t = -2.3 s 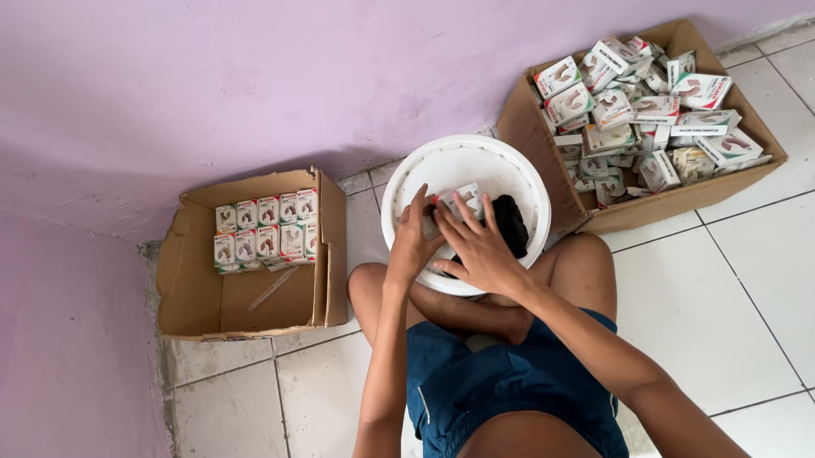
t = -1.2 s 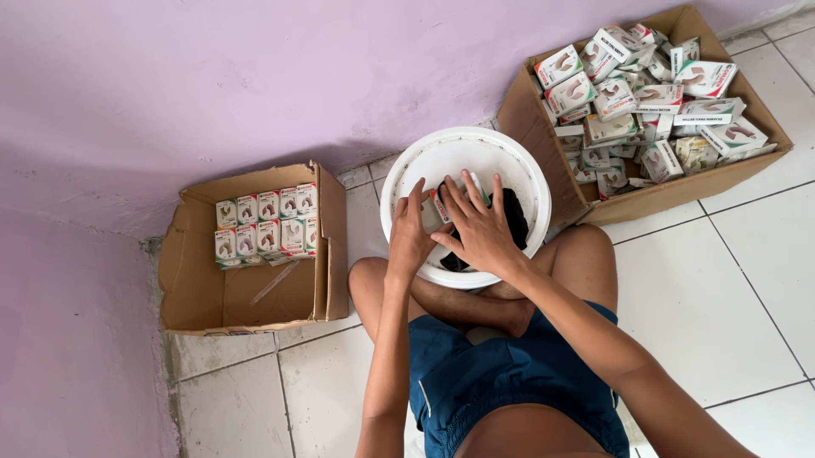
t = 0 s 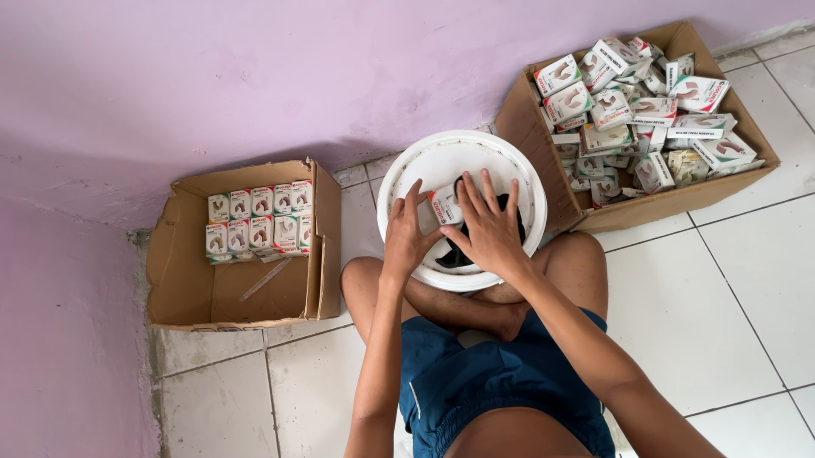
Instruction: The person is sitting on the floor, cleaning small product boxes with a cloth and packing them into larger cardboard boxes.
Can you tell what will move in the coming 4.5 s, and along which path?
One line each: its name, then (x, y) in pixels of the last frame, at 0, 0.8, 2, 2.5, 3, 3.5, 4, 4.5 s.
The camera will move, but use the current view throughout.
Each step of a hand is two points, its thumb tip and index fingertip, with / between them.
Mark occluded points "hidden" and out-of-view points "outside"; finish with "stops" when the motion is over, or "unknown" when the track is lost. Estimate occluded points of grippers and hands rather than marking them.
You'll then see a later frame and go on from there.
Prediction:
small white product box: (448, 204) (448, 203) (457, 199) (452, 190) (455, 186) (438, 190) stops
black cloth: (481, 224) (483, 224) (508, 228) (500, 218) (507, 218) (512, 218) stops
left hand: (447, 233)/(419, 179) (446, 233)/(418, 180) (447, 214)/(436, 199) (434, 215)/(432, 206) (435, 211)/(433, 196) (435, 209)/(412, 177) (446, 225)/(424, 180) (444, 234)/(427, 191)
right hand: (437, 227)/(458, 186) (434, 225)/(461, 182) (463, 225)/(447, 200) (447, 217)/(422, 199) (455, 219)/(428, 198) (473, 208)/(456, 178) (452, 219)/(438, 194) (437, 225)/(443, 190)

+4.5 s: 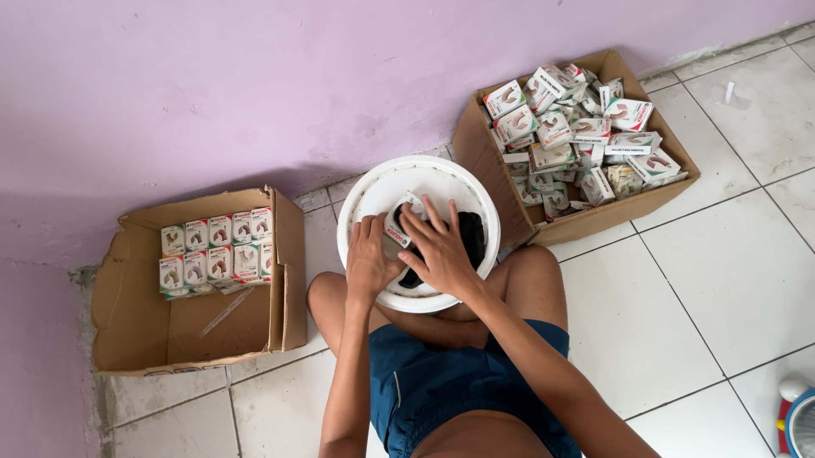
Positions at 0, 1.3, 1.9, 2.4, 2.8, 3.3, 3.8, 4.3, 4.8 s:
left hand: (405, 260)/(386, 218) (406, 257)/(382, 207) (408, 259)/(384, 207) (408, 257)/(385, 208) (407, 256)/(384, 209) (416, 248)/(398, 223) (402, 242)/(393, 235) (396, 238)/(387, 227) (388, 233)/(378, 214)
right hand: (395, 252)/(400, 218) (396, 259)/(400, 226) (395, 252)/(400, 222) (399, 249)/(405, 223) (406, 240)/(414, 214) (432, 242)/(410, 223) (415, 238)/(386, 211) (426, 237)/(401, 204) (406, 246)/(392, 224)

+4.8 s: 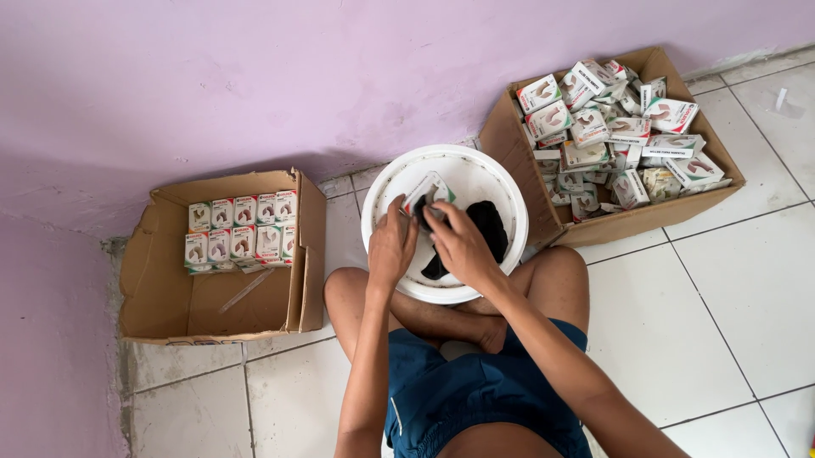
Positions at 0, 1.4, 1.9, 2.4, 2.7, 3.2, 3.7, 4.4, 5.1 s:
small white product box: (429, 195) (416, 211) (416, 211) (416, 211) (416, 211) (432, 200) (425, 206) (424, 221) (438, 219)
right hand: (432, 233)/(420, 210) (418, 254)/(425, 205) (417, 250)/(422, 204) (417, 248)/(422, 204) (416, 247)/(425, 202) (420, 263)/(409, 217) (431, 246)/(456, 190) (440, 234)/(429, 212) (449, 227)/(445, 218)

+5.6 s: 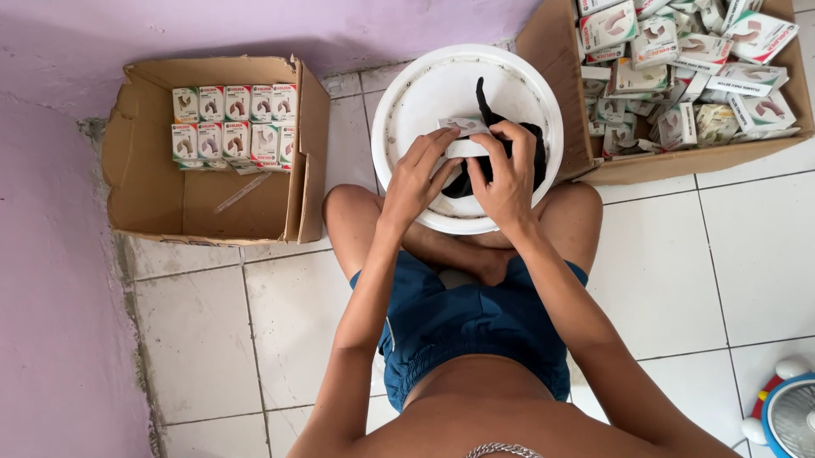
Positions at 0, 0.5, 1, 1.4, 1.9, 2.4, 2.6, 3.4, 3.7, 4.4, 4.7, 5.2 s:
small white product box: (463, 137) (467, 137) (468, 143) (467, 141) (467, 144) (469, 147) (468, 146) (464, 132) (462, 130) (460, 128) (462, 126) (456, 120)
left hand: (462, 155)/(462, 131) (459, 158)/(460, 138) (463, 157)/(461, 134) (460, 159)/(463, 139) (459, 158)/(463, 139) (453, 156)/(459, 136) (453, 159)/(456, 141) (448, 156)/(451, 129) (450, 157)/(453, 130) (453, 156)/(461, 133) (451, 157)/(466, 133) (429, 148)/(452, 117)
right hand: (472, 150)/(474, 133) (479, 150)/(481, 154) (477, 148)/(472, 148) (482, 150)/(479, 157) (480, 152)/(473, 158) (462, 185)/(471, 162) (486, 175)/(482, 177) (471, 154)/(470, 152) (479, 150)/(472, 144) (480, 148)/(472, 151) (467, 152)/(464, 155) (459, 175)/(463, 177)

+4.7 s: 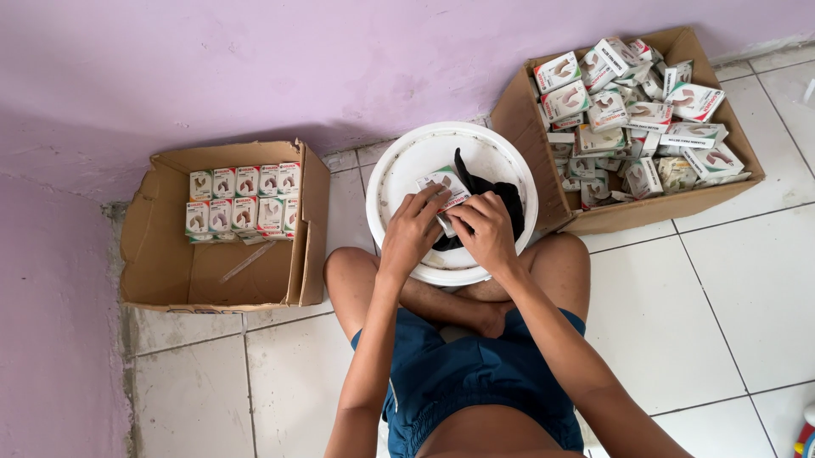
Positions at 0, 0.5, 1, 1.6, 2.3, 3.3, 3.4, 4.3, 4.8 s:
small white product box: (444, 190) (439, 185) (444, 183) (438, 174) (431, 163) (431, 159) (432, 159) (426, 163) (428, 154)
clear plastic bag of white pieces: (448, 224) (441, 219) (472, 215) (475, 205) (451, 218) stops
left hand: (438, 217)/(448, 195) (418, 210)/(435, 183) (424, 211)/(435, 178) (453, 220)/(454, 192) (435, 216)/(423, 184) (427, 208)/(425, 196) (426, 208)/(420, 196) (407, 216)/(413, 193) (425, 208)/(421, 190)
right hand: (451, 211)/(449, 215) (445, 231)/(449, 233) (501, 206)/(499, 202) (506, 190)/(501, 185) (457, 228)/(461, 226) stops

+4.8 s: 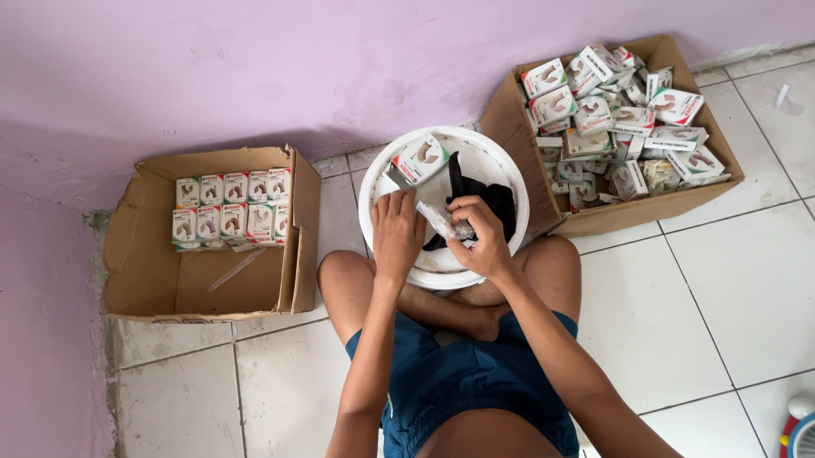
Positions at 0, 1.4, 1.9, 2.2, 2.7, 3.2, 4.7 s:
black cloth: (489, 201) (487, 195) (475, 197) (486, 195) (485, 196) (481, 201) (476, 190)
left hand: (418, 213)/(414, 195) (443, 237)/(443, 212) (442, 238)/(436, 197) (440, 235)/(437, 196) (440, 238)/(435, 196) (436, 230)/(438, 203) (436, 233)/(434, 207)
right hand: (454, 233)/(454, 227) (469, 205)/(455, 190) (443, 232)/(440, 229) (460, 210)/(460, 206) (449, 225)/(444, 223) (446, 231)/(438, 230) (456, 216)/(447, 206)

